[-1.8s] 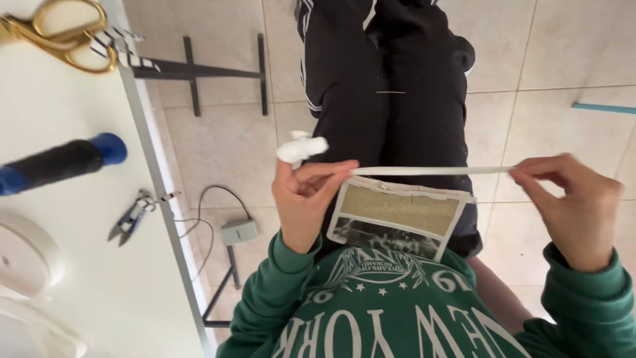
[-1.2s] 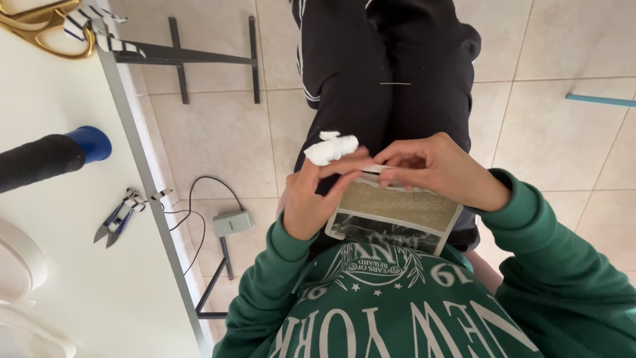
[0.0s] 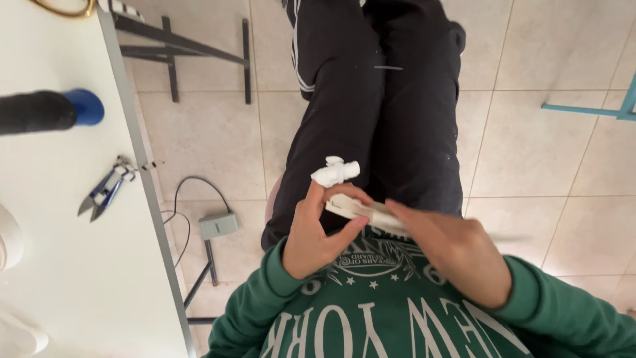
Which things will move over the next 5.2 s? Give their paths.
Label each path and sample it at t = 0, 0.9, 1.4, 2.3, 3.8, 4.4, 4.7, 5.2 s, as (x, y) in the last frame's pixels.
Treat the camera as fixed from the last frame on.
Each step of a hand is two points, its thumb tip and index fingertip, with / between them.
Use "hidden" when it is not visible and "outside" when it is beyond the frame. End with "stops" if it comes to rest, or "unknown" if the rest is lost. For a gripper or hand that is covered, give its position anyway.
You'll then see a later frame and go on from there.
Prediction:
olive and clear zippered pouch: (383, 221) (404, 211) (407, 211) (395, 197) (403, 196) (422, 189) (432, 191) (417, 196)
white fabric tape strip: (397, 219) (419, 203) (420, 202) (446, 173) (406, 168) (421, 170) (427, 172) (421, 173)
left hand: (366, 215)/(349, 168) (369, 207)/(336, 158) (373, 210)/(345, 164) (358, 165)/(349, 157) (359, 168)/(344, 159) (358, 169)/(346, 155) (364, 169)/(352, 158) (366, 172)/(356, 149)
right hand: (412, 234)/(391, 207) (387, 196)/(370, 188) (378, 204)/(372, 194) (370, 174)/(367, 168) (383, 166)/(378, 170) (470, 169)/(453, 167) (491, 169)/(467, 169) (484, 170)/(465, 167)

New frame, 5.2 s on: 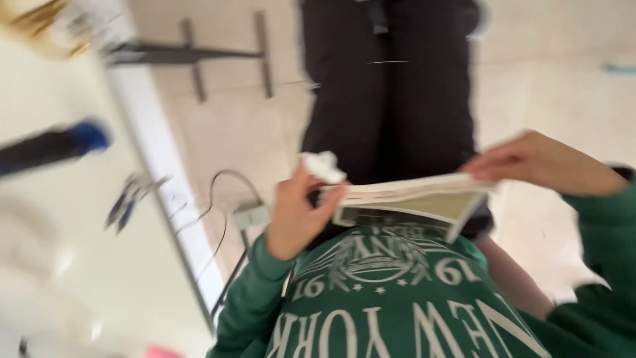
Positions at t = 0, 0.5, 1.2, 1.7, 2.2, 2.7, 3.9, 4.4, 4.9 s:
olive and clear zippered pouch: (402, 209) (388, 212) (417, 197) (413, 190) (406, 192) (406, 195) (408, 195) (407, 194) (415, 196)
white fabric tape strip: (407, 184) (387, 190) (413, 171) (411, 164) (404, 165) (403, 170) stops
left hand: (345, 190)/(334, 166) (330, 194)/(324, 181) (460, 169)/(457, 148) (459, 162)/(452, 162) (450, 160)/(448, 153) (456, 171)/(451, 165) (452, 175)/(445, 163) (448, 170)/(439, 155) (444, 172)/(432, 156)
right hand: (479, 176)/(461, 172) (457, 183)/(441, 181) (465, 178)/(463, 174) (441, 191)/(446, 183) (443, 192)/(444, 191) (445, 190)/(447, 192) (448, 187)/(448, 189) (449, 187)/(447, 171) (470, 177)/(468, 176)

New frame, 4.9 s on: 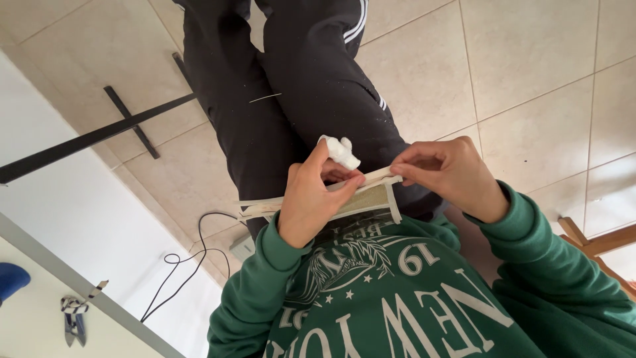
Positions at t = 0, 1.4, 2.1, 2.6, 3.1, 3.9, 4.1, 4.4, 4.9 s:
olive and clear zippered pouch: (346, 209) (354, 209) (290, 216) (298, 210) (304, 206) (365, 194) (372, 197) stops
white fabric tape strip: (328, 189) (304, 195) (297, 194) (305, 191) (308, 190) (347, 180) stops
thin sewing needle: (265, 97) (259, 103) (393, 145) (388, 167) (393, 165) (395, 170) (397, 173) (393, 188) (394, 188)
left hand: (362, 178)/(347, 166) (381, 175)/(364, 148) (378, 175)/(355, 155) (387, 170)/(369, 159) (391, 170)/(374, 159) (392, 173)/(375, 158) (391, 176)/(375, 162) (385, 179)/(366, 165) (386, 182)/(368, 169)
right hand: (395, 171)/(394, 169) (268, 107)/(263, 96) (401, 146)/(400, 149) (390, 168)/(397, 165) (402, 155)/(397, 157) (410, 157)/(401, 162) (406, 165)/(405, 167) (400, 183)/(402, 180) (402, 186)/(400, 188)

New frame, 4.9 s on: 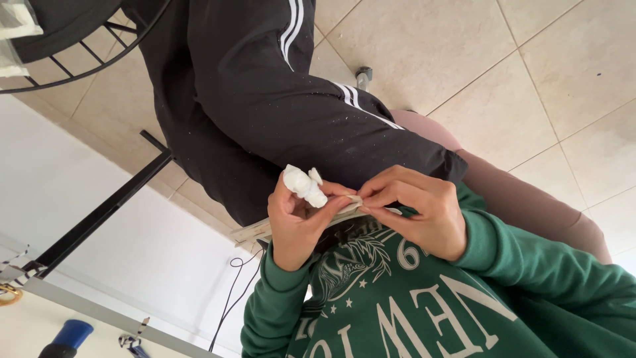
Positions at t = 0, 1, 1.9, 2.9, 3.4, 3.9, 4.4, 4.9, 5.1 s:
olive and clear zippered pouch: (333, 221) (331, 221) (310, 216) (311, 215) (270, 234) (268, 235) (261, 235) (265, 231) (267, 229)
white fabric tape strip: (306, 211) (305, 210) (303, 209) (303, 208) (272, 220) (270, 219) (260, 216) stops
thin sewing needle: (359, 202) (363, 202) (359, 188) (354, 188) (353, 186) (350, 181) hidden hidden hidden
left hand: (350, 197)/(326, 189) (354, 200)/(330, 194) (356, 195)/(332, 194) (353, 194)/(334, 191) (353, 192)/(333, 192) (346, 183)/(330, 185) (330, 170)/(313, 183) (338, 201)/(327, 235) (338, 202)/(326, 240)
right hand: (364, 201)/(361, 204) (365, 200)/(365, 205) (367, 174)/(359, 181) (360, 178)/(354, 184) (357, 175)/(352, 182) (356, 175)/(350, 171) (364, 214)/(351, 215) (419, 221)/(407, 220) (443, 197)/(434, 182)

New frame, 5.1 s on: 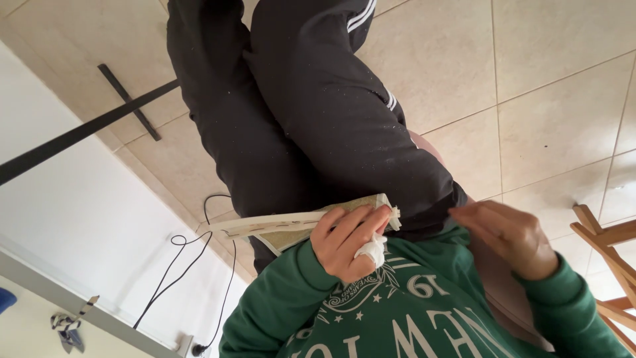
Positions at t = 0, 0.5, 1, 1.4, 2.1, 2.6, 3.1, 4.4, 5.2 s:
olive and clear zippered pouch: (300, 234) (303, 230) (305, 234) (309, 233) (307, 234) (304, 237) (307, 237) (307, 229) (344, 225)
white fabric tape strip: (298, 217) (301, 217) (306, 216) (310, 211) (311, 207) (306, 209) (311, 209) (308, 210) (291, 221)
left hand: (389, 221)/(366, 258) (392, 218)/(367, 262) (391, 214)/(376, 235) (391, 194)/(372, 220) (395, 193)/(379, 210) (390, 190)/(377, 205) (394, 189)/(375, 210) (391, 203)/(365, 232) (371, 194)/(350, 214)
right hand: (459, 230)/(455, 214) (504, 189)/(501, 185) (457, 195)/(447, 188) (402, 172)/(397, 180) (400, 172)/(396, 181) (397, 183)/(395, 179) (414, 257)/(406, 259) (490, 194)/(487, 194) (385, 202)/(391, 192)

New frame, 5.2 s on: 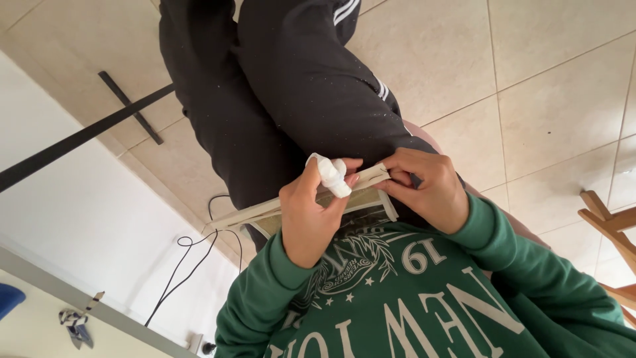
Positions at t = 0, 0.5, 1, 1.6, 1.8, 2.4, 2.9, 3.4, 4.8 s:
olive and clear zippered pouch: (333, 204) (335, 207) (283, 220) (281, 221) (281, 220) (283, 220) (293, 224) (299, 221) (297, 218)
white fabric tape strip: (280, 202) (277, 205) (284, 200) (283, 203) (282, 202) (286, 201) (298, 203) (299, 214) (298, 213)
thin sewing needle: hidden hidden hidden (402, 147) (408, 151) (379, 174) (384, 181) (389, 188) hidden
left hand: (357, 170)/(337, 189) (363, 177)/(339, 193) (364, 176)/(345, 189) (359, 175)/(334, 198) (360, 174)/(336, 197) (360, 172)/(348, 183) (367, 180)/(356, 194) (358, 236)/(355, 244) (363, 233)/(357, 237)
right hand: (374, 182)/(379, 171) (374, 182)/(377, 173) (400, 178)/(395, 176) (414, 149)/(414, 142) (418, 146)/(420, 144) (398, 168)/(391, 175) (387, 184)/(384, 190) (398, 189)/(396, 179) (388, 222)/(393, 219)

